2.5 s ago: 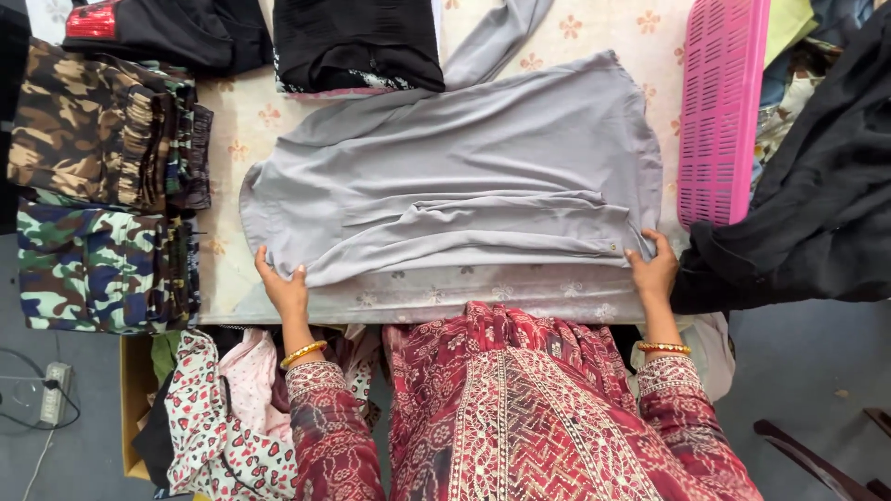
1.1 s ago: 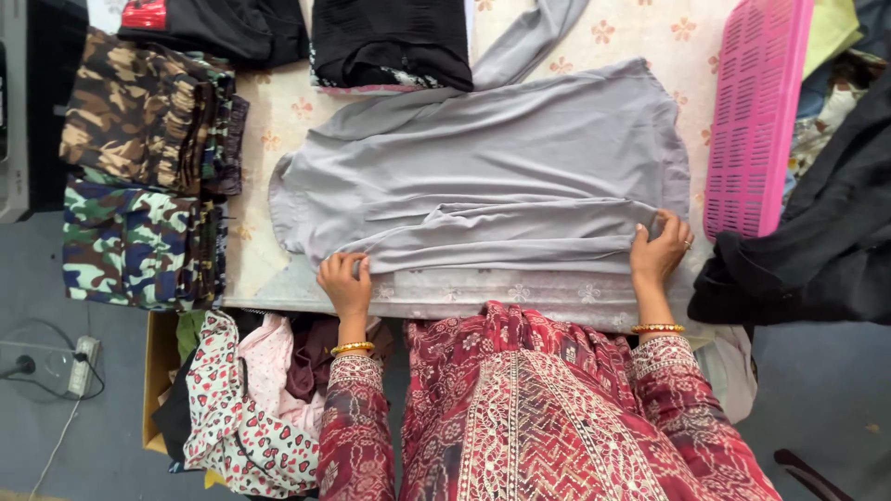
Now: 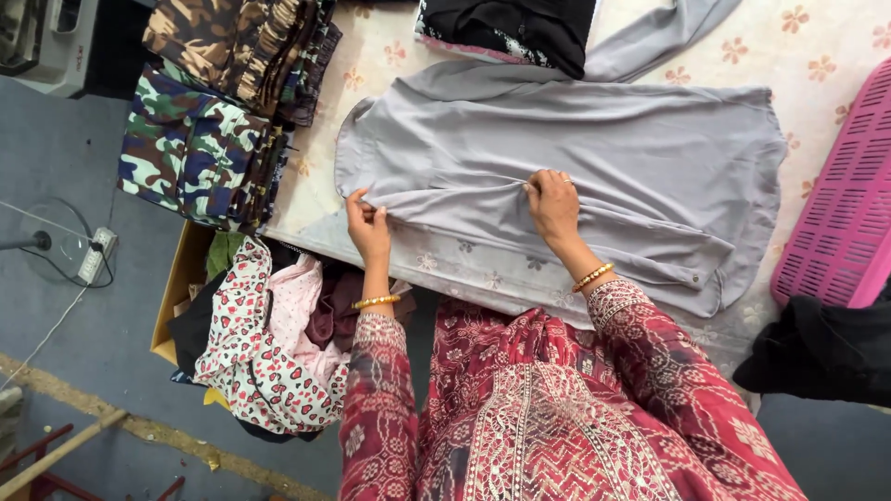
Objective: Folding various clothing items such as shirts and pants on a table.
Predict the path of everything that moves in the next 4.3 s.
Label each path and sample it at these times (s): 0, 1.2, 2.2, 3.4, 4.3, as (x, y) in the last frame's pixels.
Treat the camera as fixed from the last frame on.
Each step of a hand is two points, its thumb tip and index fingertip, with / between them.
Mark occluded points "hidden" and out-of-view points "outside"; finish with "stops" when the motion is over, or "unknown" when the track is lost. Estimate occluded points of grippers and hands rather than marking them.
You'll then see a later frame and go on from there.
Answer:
light grey long-sleeved shirt: (557, 181) (547, 185) (569, 176) (553, 193) (546, 196)
left hand: (384, 209)/(365, 191) (372, 216)/(338, 195) (474, 89)/(480, 76) (457, 151)/(452, 138) (578, 139)/(577, 124)
right hand: (525, 185)/(533, 184) (705, 291)/(744, 284) (749, 129)/(755, 120) (750, 224)/(746, 209) (637, 197)/(644, 175)

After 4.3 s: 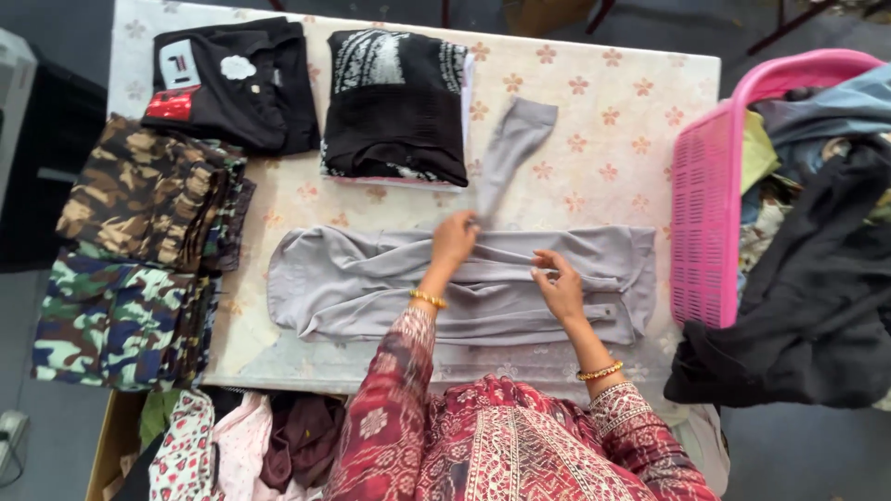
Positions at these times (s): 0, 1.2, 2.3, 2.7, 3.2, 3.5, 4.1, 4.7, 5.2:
light grey long-sleeved shirt: (462, 283) (469, 276) (449, 288) (459, 283) (461, 284) (458, 285) (458, 283) (447, 283) (434, 282)
left hand: (475, 229)/(471, 216) (305, 249)/(295, 229) (349, 261)/(359, 245) (373, 277)/(387, 260) (365, 281)/(385, 253) (364, 287)/(386, 256) (361, 261)/(362, 256) (353, 251)/(348, 246) (469, 298)/(474, 274)
right hand: (535, 269)/(535, 249) (544, 330)/(543, 311) (589, 272)/(589, 247) (558, 321)/(543, 298) (546, 350)/(538, 338) (593, 346)/(595, 329) (618, 283)/(623, 265) (602, 261)/(615, 240) (616, 244)/(632, 226)

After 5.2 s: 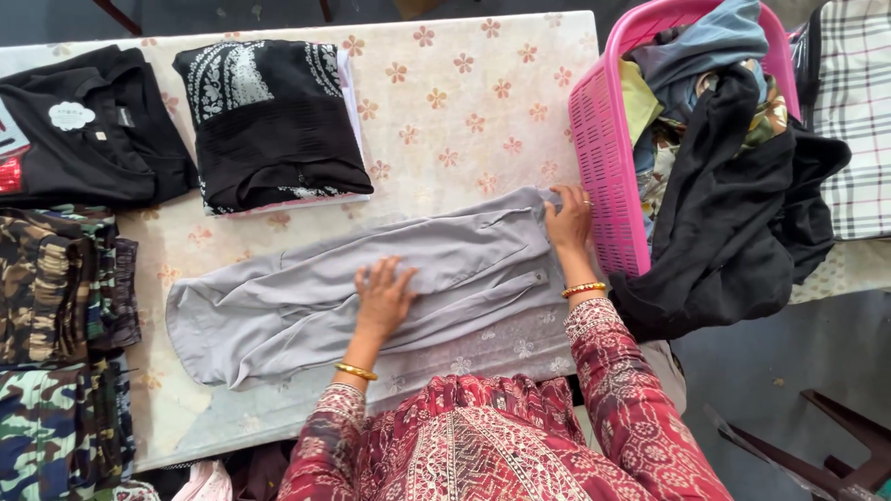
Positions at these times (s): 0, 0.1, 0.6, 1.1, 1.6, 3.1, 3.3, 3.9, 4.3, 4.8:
left hand: (412, 293)/(411, 268) (435, 298)/(437, 273) (528, 268)/(533, 233) (519, 258)/(520, 232) (510, 256)/(518, 243) (527, 310)/(536, 278) (523, 315)/(540, 291) (497, 290)/(501, 268) (495, 302)/(499, 274) (515, 289)/(514, 261)
right hand: (545, 205)/(556, 185) (540, 205)/(553, 187) (556, 237)/(560, 224) (544, 249)/(551, 224) (539, 240)/(541, 226) (553, 215)/(566, 192) (553, 236)/(568, 212) (533, 234)/(545, 216) (532, 248)/(570, 212) (528, 250)/(551, 220)

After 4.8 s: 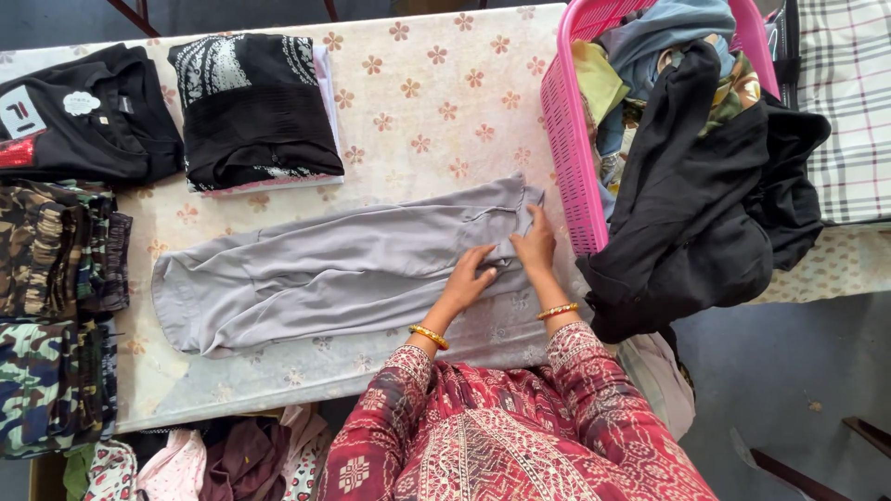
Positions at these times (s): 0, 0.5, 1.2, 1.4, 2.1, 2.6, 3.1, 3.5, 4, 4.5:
light grey long-sleeved shirt: (348, 270) (335, 275) (324, 274) (327, 275) (325, 269) (323, 268) (321, 268) (319, 266) (319, 269) (313, 269)
left hand: (493, 272)/(492, 244) (468, 249)/(469, 233) (446, 247)/(434, 221) (437, 246)/(433, 224) (447, 267)/(462, 243) (464, 278)/(454, 246) (449, 270)/(455, 243) (457, 271)/(459, 252) (464, 267)/(462, 241) (454, 267)/(452, 236)
right hand: (509, 236)/(530, 206) (469, 265)/(465, 248) (476, 244)/(486, 241) (447, 259)/(449, 247) (495, 275)/(481, 269) (466, 256)/(459, 240) (471, 247)/(464, 231) (465, 239)/(458, 228) (472, 233)/(469, 227) (462, 259)/(454, 251)

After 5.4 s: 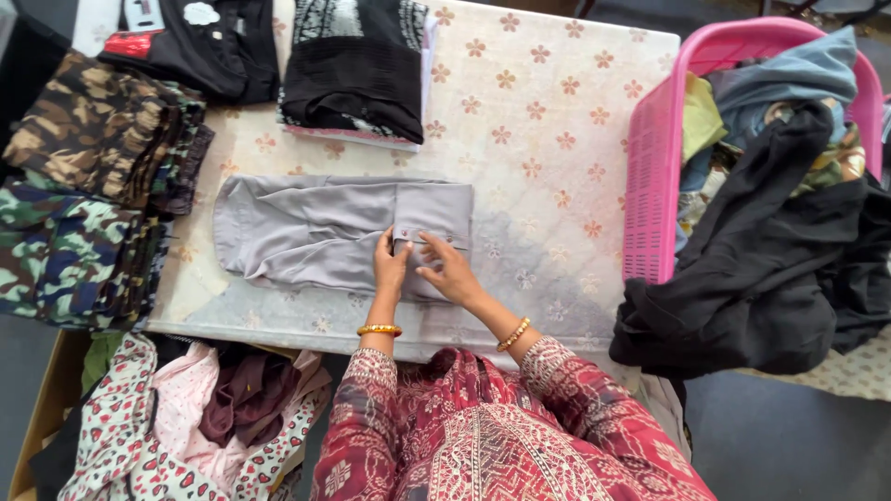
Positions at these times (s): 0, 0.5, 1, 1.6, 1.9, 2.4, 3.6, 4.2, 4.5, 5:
light grey long-sleeved shirt: (345, 235) (336, 236) (328, 237) (309, 241) (309, 244) (312, 244) (312, 237) (447, 267) (452, 278) (453, 273)
left hand: (412, 241)/(401, 224) (391, 254)/(385, 228) (435, 274)/(394, 236) (380, 257)/(336, 240) (359, 272)/(345, 235) (372, 267)/(370, 265) (277, 276)/(275, 261) (389, 309)/(401, 304) (385, 307)/(396, 305) (419, 283)/(405, 277)
right hand: (421, 270)/(422, 233) (443, 251)/(458, 219) (408, 246)/(409, 215) (372, 214)/(332, 207) (370, 202)/(355, 208) (353, 194)/(343, 193) (358, 210)/(344, 195) (498, 317)/(486, 312) (511, 331)/(496, 322) (487, 296)/(496, 288)

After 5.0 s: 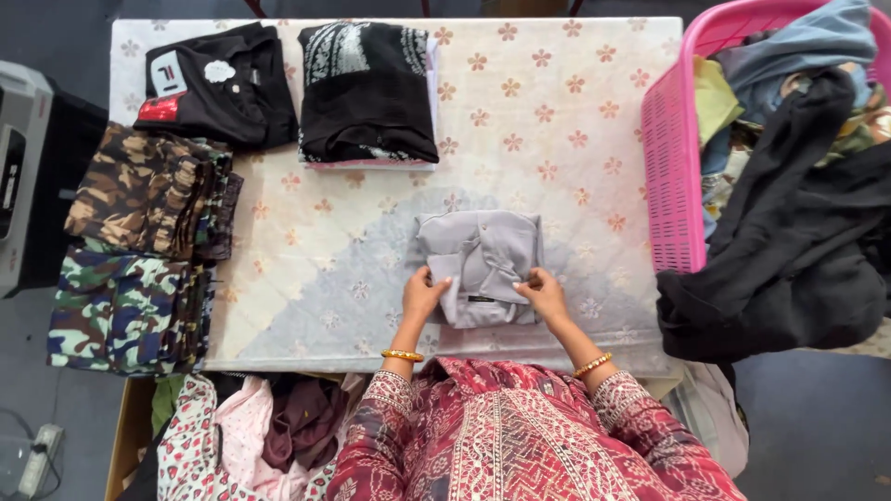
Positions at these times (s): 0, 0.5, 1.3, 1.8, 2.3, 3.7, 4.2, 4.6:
left hand: (449, 279)/(435, 276) (456, 293)/(445, 265) (447, 275)/(440, 272) (415, 265)/(410, 263) (433, 262)/(429, 263) (447, 265)/(447, 266) (434, 256)/(433, 259) (433, 259)/(428, 270)
right hand: (517, 284)/(524, 275) (499, 284)/(514, 254) (460, 283)/(458, 254) (459, 285)/(457, 255) (456, 287)/(453, 257) (524, 266)/(529, 269) (537, 261)/(533, 265) (534, 265)/(536, 271)

